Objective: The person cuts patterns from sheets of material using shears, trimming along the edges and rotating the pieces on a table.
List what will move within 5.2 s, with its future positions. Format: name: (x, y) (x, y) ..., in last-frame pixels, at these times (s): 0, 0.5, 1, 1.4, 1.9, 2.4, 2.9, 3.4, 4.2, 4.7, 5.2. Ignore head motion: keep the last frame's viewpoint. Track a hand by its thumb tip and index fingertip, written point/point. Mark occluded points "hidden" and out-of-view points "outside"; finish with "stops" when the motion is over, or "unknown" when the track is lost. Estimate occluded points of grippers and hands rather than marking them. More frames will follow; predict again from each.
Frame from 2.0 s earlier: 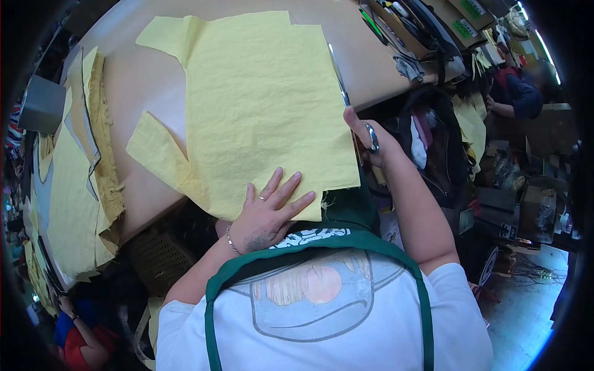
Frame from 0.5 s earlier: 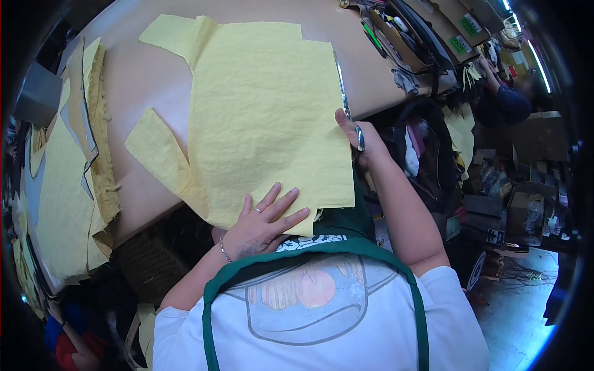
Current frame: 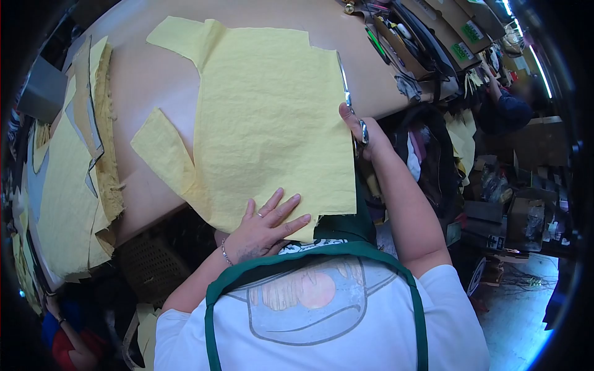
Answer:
yellow U-shaped sheet of material: (269, 130) (271, 130) (271, 131) (271, 131) (271, 131) (260, 132) (199, 127) (222, 114) (225, 113) (241, 115) (245, 122)
large metal shears: (350, 105) (350, 97) (351, 95) (350, 97) (351, 103) (412, 45) (279, 86) (381, 91) (362, 169) (367, 175) (363, 165)
left hand: (286, 242)/(310, 218) (283, 245)/(311, 221) (282, 247)/(309, 223) (281, 247)/(308, 223) (280, 247)/(307, 223) (267, 241)/(287, 216) (106, 174)/(103, 169) (269, 122)/(251, 95) (295, 173)/(297, 127) (303, 152)/(307, 124) (300, 167)/(309, 137)
right hand: (341, 105)/(338, 122) (347, 94)/(339, 117) (349, 93)/(341, 120) (347, 95)/(340, 115) (343, 97)/(341, 119) (403, 49)/(397, 68) (295, 111)/(310, 99) (368, 119)/(380, 129) (367, 201)/(372, 201) (376, 205)/(373, 211) (373, 192)/(370, 202)

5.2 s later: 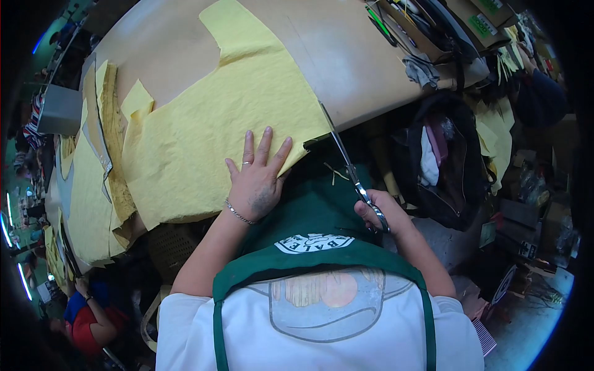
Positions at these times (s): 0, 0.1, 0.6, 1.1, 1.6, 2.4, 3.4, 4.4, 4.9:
yellow U-shaped sheet of material: (218, 134) (219, 135) (221, 137) (223, 146) (225, 155) (231, 166) (234, 174) (235, 182) (236, 186)
large metal shears: (352, 172) (352, 172) (350, 170) (351, 174) (349, 167) (350, 163) (344, 148) (345, 139) (333, 118)
right hand: (354, 207)/(363, 213) (353, 209)/(365, 215) (354, 205)/(361, 211) (349, 207)/(363, 217) (347, 195)/(355, 206) (346, 189)/(353, 203) (345, 171)/(349, 190) (338, 160)/(345, 175) (333, 130)/(350, 166)

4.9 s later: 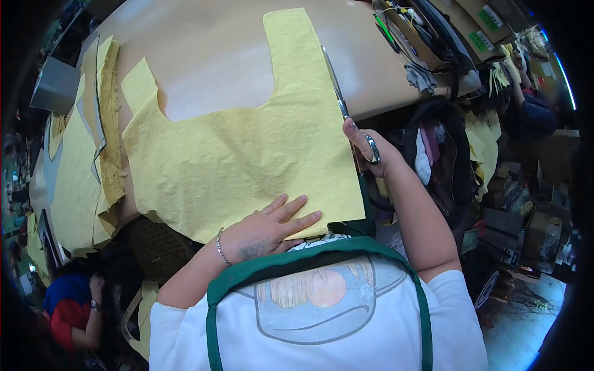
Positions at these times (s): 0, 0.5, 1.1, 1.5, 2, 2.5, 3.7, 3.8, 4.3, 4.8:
yellow U-shaped sheet of material: (241, 169) (243, 170) (238, 175) (234, 177) (229, 178) (227, 179) (219, 177) (218, 176) (226, 177) (209, 107)
large metal shears: (343, 109) (346, 115) (340, 104) (335, 87) (334, 90) (332, 80) (323, 42) (334, 25) (275, 57) (332, 60)
left hand: (296, 245)/(321, 216) (295, 245)/(319, 218) (289, 251)/(316, 228) (280, 251)/(312, 235) (275, 249)/(306, 237) (270, 255)/(301, 239) (266, 253)/(291, 235) (266, 252)/(292, 234) (164, 186)/(138, 169) (122, 49)/(129, 24)
right hand: (345, 119)/(354, 157) (344, 128)/(355, 161) (335, 114)/(347, 145) (332, 88)/(332, 121) (326, 91)/(337, 120) (322, 83)/(335, 110) (312, 47)/(329, 74) (319, 35)/(337, 62) (296, 71)/(309, 57) (337, 88)/(360, 87)

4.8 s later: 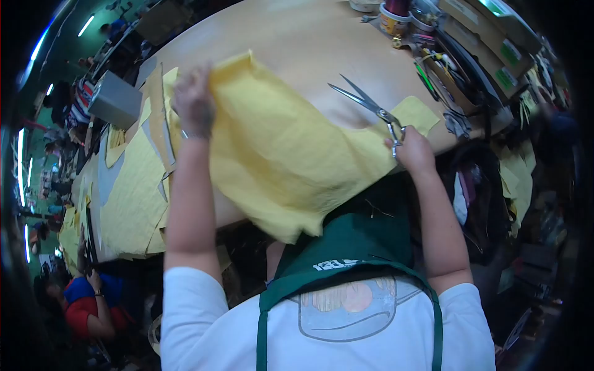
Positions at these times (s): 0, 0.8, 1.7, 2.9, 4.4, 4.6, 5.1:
yellow U-shaped sheet of material: (283, 153) (246, 128) (276, 122) hidden (261, 98) (278, 74) (295, 51)
large metal shears: (382, 114) (421, 173) (415, 211) (413, 186) (411, 97) stops
left hand: (201, 89)/(209, 68) (235, 140)/(221, 122) (379, 170)/(387, 152) unknown
right hand: (387, 140)/(406, 138) (412, 205)/(419, 207) (413, 238)/(413, 244) (409, 209)/(415, 223) (405, 123)/(424, 113) stops

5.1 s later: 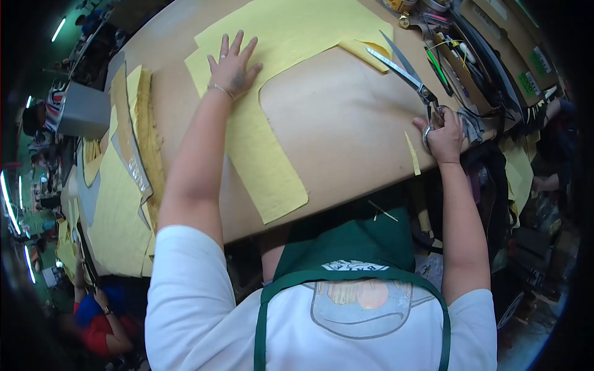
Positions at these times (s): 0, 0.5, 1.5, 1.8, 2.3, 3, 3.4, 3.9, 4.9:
yellow U-shaped sheet of material: (278, 32) (260, 46) (290, 52) (282, 68) (271, 82) (266, 93) (266, 95) stops
large metal shears: (426, 95) (382, 185) (384, 237) (381, 238) (373, 231) (373, 230) (374, 232) (368, 224) (369, 225)
left hand: (262, 70)/(255, 46) (281, 219)/(277, 200) (307, 206)/(319, 190) (310, 213)/(324, 198) (313, 219)/(325, 205) (316, 218)/(325, 204) (316, 219)/(325, 205) (319, 225)/(328, 212) (322, 230)/(331, 215)
right hand: (416, 122)/(439, 111) (380, 214)/(406, 190) (391, 271)/(397, 266) (391, 271)/(397, 267) (379, 263)/(388, 260) (379, 264)/(388, 260) (379, 265)/(393, 264) (376, 256)/(387, 255) (377, 259)/(388, 256)

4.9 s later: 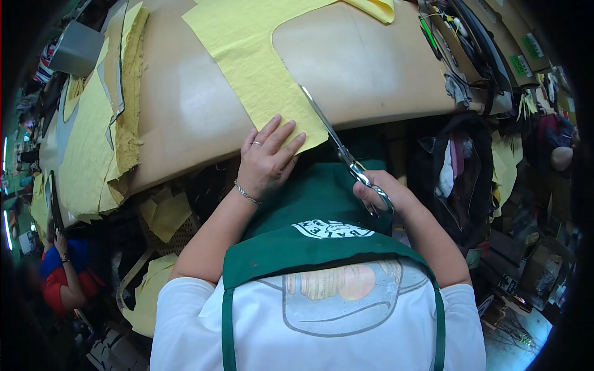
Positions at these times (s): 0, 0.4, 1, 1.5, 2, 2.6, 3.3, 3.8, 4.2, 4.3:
yellow U-shaped sheet of material: (255, 14) (257, 15) (259, 17) (264, 22) (265, 16) (264, 18) (268, 20) (273, 18) stops
large metal shears: (344, 154) (340, 147) (337, 141) (340, 142) (328, 125) (331, 128) (331, 124) (315, 93) (317, 90) (320, 93)
left hand: (292, 156)/(303, 137) (297, 164)/(310, 145) (297, 171)/(312, 151) (299, 177)/(316, 157) (300, 180)/(315, 161) (300, 182)/(316, 162) (303, 200)/(320, 178) (312, 204)/(328, 183) (318, 206)/(335, 186) (318, 206)/(336, 185)
right hand: (352, 189)/(364, 199) (348, 179)/(360, 192) (344, 173)/(356, 186) (340, 172)/(359, 186) (336, 151)/(349, 169) (332, 158)/(352, 172) (341, 151)/(351, 167) (337, 156)/(347, 172) (345, 141)/(336, 164) (349, 144)/(339, 166)

